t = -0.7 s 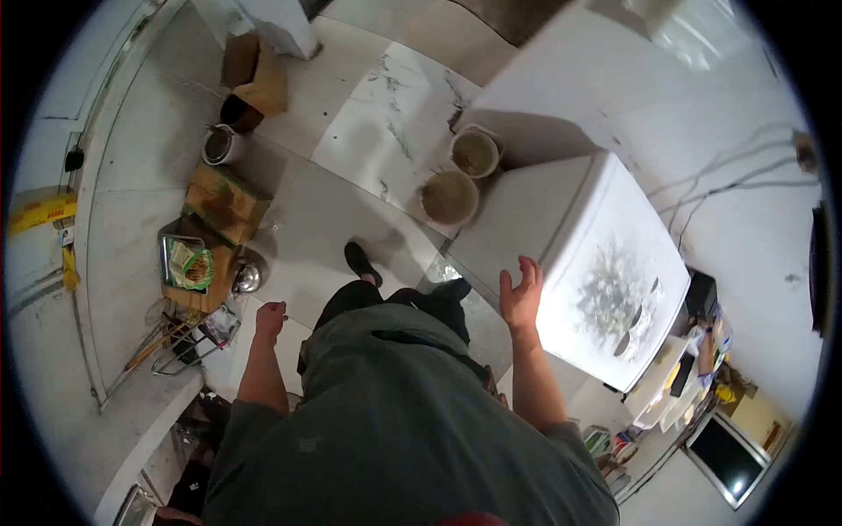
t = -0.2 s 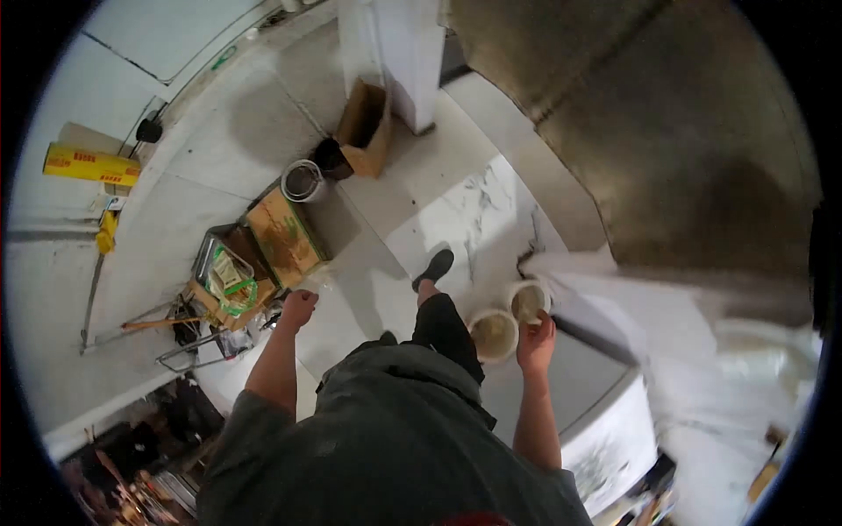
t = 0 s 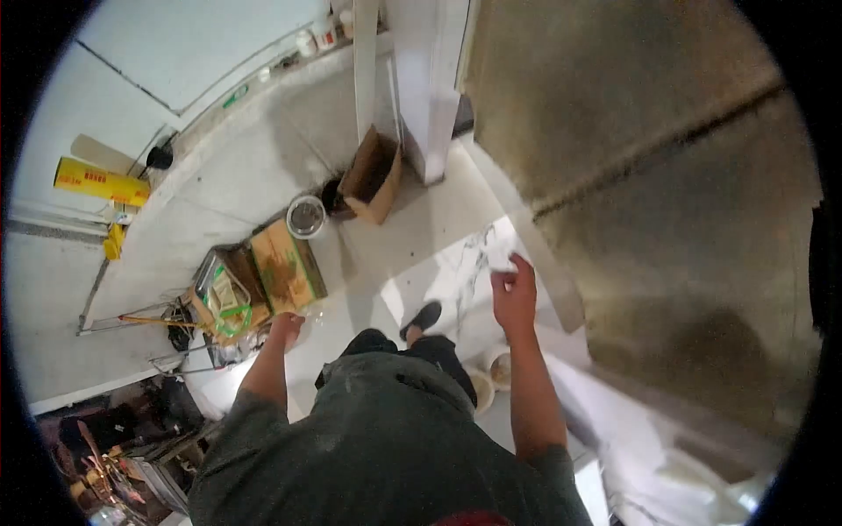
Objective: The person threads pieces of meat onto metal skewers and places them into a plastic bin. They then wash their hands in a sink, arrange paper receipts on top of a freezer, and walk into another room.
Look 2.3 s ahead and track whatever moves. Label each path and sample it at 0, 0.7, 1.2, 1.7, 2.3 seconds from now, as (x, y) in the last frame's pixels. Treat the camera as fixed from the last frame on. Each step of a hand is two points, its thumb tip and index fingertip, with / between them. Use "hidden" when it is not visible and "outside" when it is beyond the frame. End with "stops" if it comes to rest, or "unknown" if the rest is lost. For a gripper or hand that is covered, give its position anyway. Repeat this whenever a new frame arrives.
left hand: (300, 310)/(298, 311) (551, 76)/(545, 79) (482, 22)/(473, 26) outside outside
right hand: (496, 276)/(513, 257) (711, 57)/(723, 68) (589, 25)/(588, 25) (518, 1)/(521, 4) outside

